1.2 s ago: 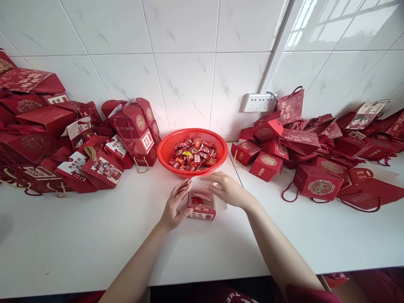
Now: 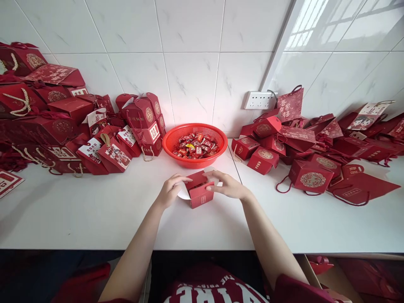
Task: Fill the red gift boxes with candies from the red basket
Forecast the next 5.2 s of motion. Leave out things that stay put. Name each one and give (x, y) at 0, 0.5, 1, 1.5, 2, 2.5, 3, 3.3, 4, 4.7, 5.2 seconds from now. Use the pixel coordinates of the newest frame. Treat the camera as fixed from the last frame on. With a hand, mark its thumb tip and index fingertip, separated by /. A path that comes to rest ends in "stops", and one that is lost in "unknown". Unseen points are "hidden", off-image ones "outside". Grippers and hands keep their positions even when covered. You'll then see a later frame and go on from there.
red gift box with double-happiness label: (199, 190) (195, 189) (199, 187) (188, 190) (141, 179) (136, 155) (145, 155) (146, 155) (146, 155) (147, 155) (145, 151)
left hand: (180, 186)/(192, 181) (193, 183)/(188, 165) (206, 197)/(201, 169) (187, 205)/(189, 183) (138, 182)/(132, 170) (138, 156)/(130, 149) (148, 155)/(142, 149) (148, 154)/(142, 148) (150, 155)/(143, 149) (151, 154)/(140, 145) (183, 169)/(183, 158)
right hand: (208, 190)/(202, 173) (199, 188)/(198, 170) (206, 185)/(198, 179) (196, 194)/(189, 185) (201, 193)/(195, 186) (200, 193)/(195, 187) (199, 193)/(194, 187) (199, 193)/(193, 188) (199, 195)/(193, 191) (199, 196)/(193, 192) (212, 180)/(209, 172)

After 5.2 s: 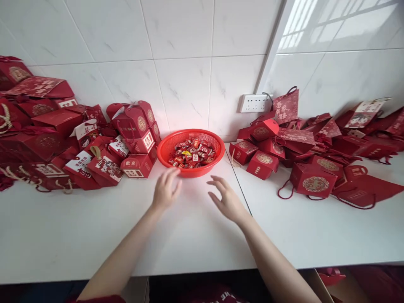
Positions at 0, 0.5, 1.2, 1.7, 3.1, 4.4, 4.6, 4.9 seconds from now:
red gift box with round gold emblem: (262, 165) (261, 163) (205, 188) (201, 200) (202, 198) (202, 205) (199, 201) (192, 197)
left hand: (180, 182)/(179, 169) (205, 210)/(208, 193) (194, 188)/(200, 176) (197, 198)/(201, 190) (202, 211)/(197, 210) (195, 205)/(192, 209) (188, 191)/(190, 193) (181, 187)/(183, 175)
right hand: (212, 192)/(207, 184) (267, 159)/(280, 160) (217, 200)/(207, 203) (223, 199)/(212, 198) (206, 187)/(209, 190) (209, 192)/(213, 188) (210, 190)/(214, 198) (202, 177)/(212, 187)

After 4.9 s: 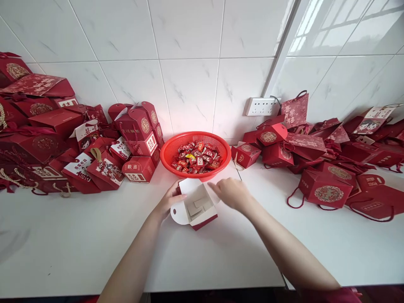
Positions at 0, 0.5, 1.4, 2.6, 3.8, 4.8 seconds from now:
yellow wrapped candy: (190, 157) (190, 157) (192, 161) (193, 211) stops
red wrapped candy: hidden hidden hidden (196, 162) (200, 163) (201, 209)
red and orange wrapped candy: hidden hidden hidden hidden (199, 150) (195, 175)
left hand: (187, 194)/(189, 180) (178, 187)/(194, 185) (189, 220)/(198, 204) (190, 220)/(199, 204) (189, 217)/(199, 202) (192, 215)/(200, 202)
right hand: (210, 183)/(220, 194) (193, 159)/(194, 156) (191, 161)/(189, 156) (200, 170)/(192, 162) (199, 152)/(197, 150) (193, 178)/(194, 179)

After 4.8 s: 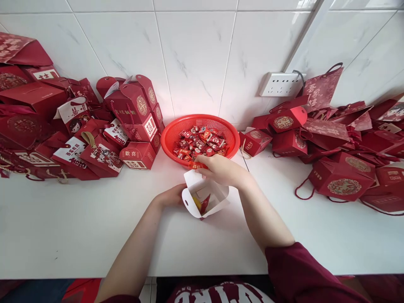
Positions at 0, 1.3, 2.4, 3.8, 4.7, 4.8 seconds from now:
red gift box with round gold emblem: (206, 196) (207, 196) (216, 210) (127, 143) stops
red and orange wrapped candy: (200, 165) (204, 191) hidden hidden hidden hidden
left hand: (196, 206)/(204, 193) (196, 211)/(206, 190) (201, 200)/(197, 190) (135, 146)/(123, 134) (141, 160)/(109, 157) (141, 159)/(112, 155)
right hand: (198, 169)/(199, 170) (228, 165)/(217, 165) (229, 198)/(236, 178) (228, 208)/(226, 196) stops

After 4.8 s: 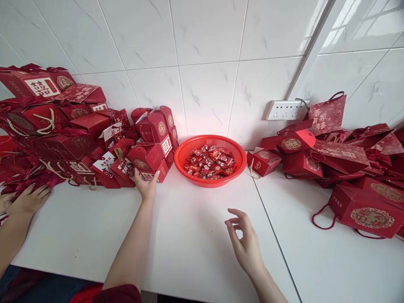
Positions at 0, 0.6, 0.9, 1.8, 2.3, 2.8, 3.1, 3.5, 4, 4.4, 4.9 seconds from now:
red gift box with gold rope handle: (263, 162) (263, 162) (263, 162) (263, 162) (263, 162) (263, 162) (263, 162) (263, 162) (266, 160) (253, 173) (217, 213)
left hand: (158, 171)/(136, 166) (156, 169)/(136, 165) (156, 170)/(138, 166) (159, 173)/(139, 167) (157, 170)/(139, 166) (158, 173)/(136, 167) (161, 179)/(137, 172) (164, 179)/(138, 171) (165, 195)/(146, 183) (181, 196)/(177, 182) (201, 208)/(201, 193)
right hand: (230, 223)/(229, 213) (228, 223)/(228, 213) (228, 222)/(227, 214) (227, 223)/(226, 215) (227, 223)/(225, 215) (226, 224)/(224, 216) (234, 221)/(232, 211) (264, 179)/(261, 174) (262, 162)/(277, 152) (264, 199)/(282, 157) (246, 211)/(230, 203)

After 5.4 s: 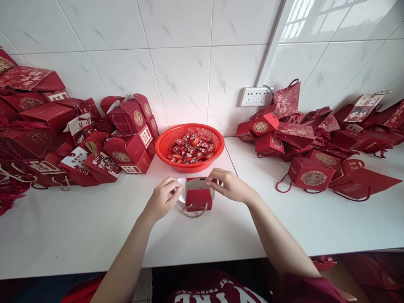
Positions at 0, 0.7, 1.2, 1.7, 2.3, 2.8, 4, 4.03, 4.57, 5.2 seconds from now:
red gift box with gold rope handle: (198, 194) (199, 198) (199, 197) (198, 198) (197, 202) (195, 197) (196, 197) (196, 197) (194, 195) (192, 188)
left hand: (181, 188)/(184, 192) (186, 192)/(183, 203) (188, 188)/(183, 198) (193, 190)/(201, 182) (192, 186)/(195, 185) (187, 184)/(186, 191) (191, 209)/(190, 180) (192, 209)/(191, 181) (193, 209)/(183, 178) (193, 203)/(180, 172)
right hand: (210, 183)/(209, 187) (213, 189)/(220, 196) (209, 190)/(217, 194) (204, 214)/(204, 202) (210, 211)/(205, 210) (211, 199)/(206, 200) (208, 183)/(199, 182) (208, 183)/(199, 182) (208, 176)/(203, 175) unknown

